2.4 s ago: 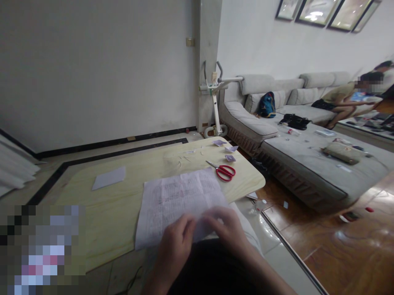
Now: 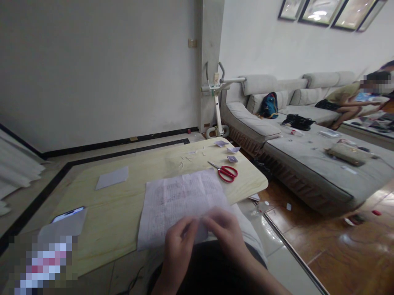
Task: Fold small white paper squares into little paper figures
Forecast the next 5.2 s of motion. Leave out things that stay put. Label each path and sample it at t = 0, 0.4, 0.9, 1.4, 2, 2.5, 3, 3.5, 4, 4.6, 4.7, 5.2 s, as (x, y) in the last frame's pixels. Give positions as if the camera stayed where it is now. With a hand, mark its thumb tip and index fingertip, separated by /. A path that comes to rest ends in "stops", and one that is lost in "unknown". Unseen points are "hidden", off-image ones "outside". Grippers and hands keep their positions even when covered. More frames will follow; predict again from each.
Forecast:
small white paper square: (201, 228) (201, 229) (201, 230) (203, 231) (205, 231) (202, 233) (199, 231) (203, 232) (202, 240) (195, 238) (195, 236) (198, 226)
left hand: (197, 218)/(202, 223) (198, 218)/(203, 226) (196, 219)/(202, 228) (200, 222)/(205, 225) (203, 225)/(197, 241) (198, 225)/(198, 238) (192, 222)/(193, 231) (198, 221)/(201, 229) (196, 223)/(197, 236) (192, 221)/(195, 227) (190, 218)/(192, 226) (194, 217)/(194, 233)
right hand: (203, 218)/(205, 225) (203, 218)/(206, 225) (202, 219)/(206, 228) (205, 220)/(209, 232) (207, 219)/(217, 235) (204, 226)/(204, 242) (201, 227)/(211, 244) (205, 224)/(211, 243) (202, 225)/(211, 245) (199, 234)/(208, 249) (199, 234)/(204, 242) (203, 224)/(200, 216)

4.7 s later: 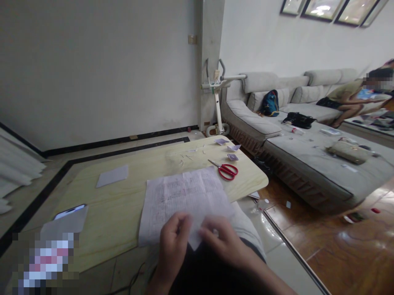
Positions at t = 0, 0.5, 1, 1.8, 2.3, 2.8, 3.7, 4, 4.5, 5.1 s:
small white paper square: (195, 234) (198, 224) (198, 222) (204, 216) (202, 221) (201, 227) (203, 227) stops
left hand: (190, 216)/(192, 223) (194, 215)/(195, 230) (196, 213)/(191, 219) (200, 218)/(199, 209) (200, 213)/(202, 215) (199, 216)/(201, 218) (199, 216)/(200, 226) stops
right hand: (200, 231)/(204, 239) (203, 221)/(200, 213) (204, 224)/(196, 227) (205, 222)/(198, 212) (205, 218)/(201, 211) (202, 218)/(200, 218) (203, 215)/(204, 222) stops

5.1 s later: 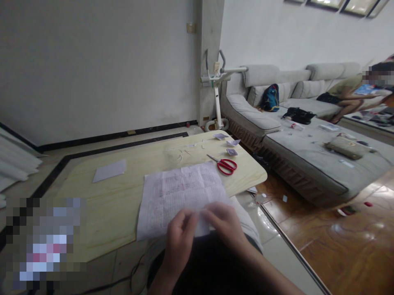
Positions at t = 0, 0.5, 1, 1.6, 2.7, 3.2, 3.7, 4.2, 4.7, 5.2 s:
small white paper square: (202, 223) (202, 223) (199, 229) (203, 236) (206, 232) (211, 236) (212, 239) (213, 232) (213, 228) (219, 219)
left hand: (197, 211)/(199, 221) (196, 212)/(198, 222) (194, 214)/(195, 226) (198, 219)/(197, 232) (185, 217)/(193, 230) (200, 229)/(198, 245) (210, 232)/(210, 248) (210, 227)/(203, 246) (207, 224)/(200, 244) (211, 229)/(205, 248)
right hand: (202, 211)/(202, 216) (202, 210)/(203, 218) (203, 218)/(203, 219) (205, 219)/(212, 231) (218, 231)/(219, 243) (215, 221)/(219, 236) (212, 219)/(221, 232) (214, 213)/(223, 226) (213, 212)/(222, 225) (225, 197)/(228, 213)

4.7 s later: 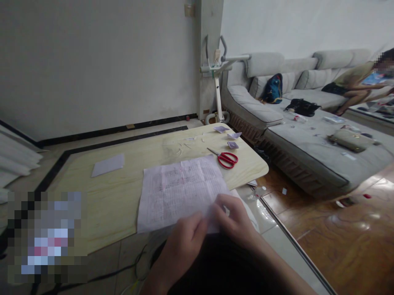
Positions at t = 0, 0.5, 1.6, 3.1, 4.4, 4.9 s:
small white paper square: (213, 221) (219, 212) (209, 229) (210, 230) (202, 213) (199, 212)
left hand: (206, 218)/(199, 236) (211, 222)/(205, 240) (211, 217)/(209, 240) (201, 218)/(197, 234) (192, 206)/(196, 219) (193, 205)/(198, 218)
right hand: (213, 205)/(222, 218) (225, 191)/(228, 207) (208, 210)/(216, 221) (214, 212)/(225, 227) (203, 210)/(199, 207) (204, 210)/(198, 212)

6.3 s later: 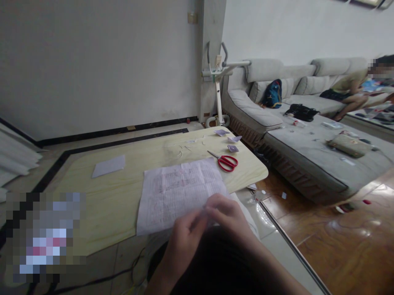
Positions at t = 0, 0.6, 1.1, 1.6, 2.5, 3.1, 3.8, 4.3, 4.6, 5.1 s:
small white paper square: (203, 215) (203, 216) (202, 216) (208, 218) (207, 229) (200, 224) (204, 212) (203, 213) (205, 213) (207, 216)
left hand: (210, 213)/(215, 219) (211, 214)/(213, 221) (210, 213)/(208, 230) (207, 213)/(208, 230) (203, 218)/(194, 239) (196, 216)/(195, 238) (199, 213)/(202, 204) (198, 210)/(203, 210) (199, 211)/(205, 207) (200, 213)/(207, 210)
right hand: (206, 209)/(208, 215) (206, 208)/(210, 217) (204, 209)/(208, 217) (208, 207)/(213, 215) (206, 218)/(217, 226) (202, 221)/(205, 232) (201, 217)/(203, 222) (207, 208)/(209, 210) (207, 206)/(209, 212) (210, 208)/(212, 213)

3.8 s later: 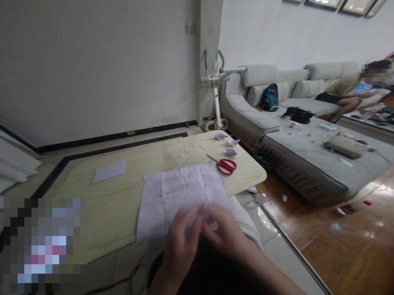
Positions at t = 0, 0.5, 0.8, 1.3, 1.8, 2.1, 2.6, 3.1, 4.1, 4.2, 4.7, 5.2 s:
small white paper square: (204, 216) (203, 216) (205, 217) (207, 219) (207, 223) (206, 224) (207, 225) (206, 218) stops
left hand: (198, 217)/(202, 207) (198, 213)/(202, 213) (199, 215)/(204, 210) (200, 217)/(206, 214) (202, 218)/(206, 214) (201, 218)/(206, 214) (195, 217)/(205, 221) (205, 216)/(205, 218) (201, 214)/(205, 218) (201, 214)/(205, 217) (202, 214)/(205, 217) (202, 215)/(205, 220)
right hand: (201, 221)/(202, 226) (206, 211)/(209, 213) (206, 210)/(208, 216) (210, 211)/(211, 216) (213, 213)/(214, 218) (213, 214)/(215, 219) (214, 216)/(215, 222) (210, 214)/(210, 220) (206, 210)/(208, 218) (206, 211)/(208, 219) (205, 211)/(207, 221) (204, 211)/(212, 221)

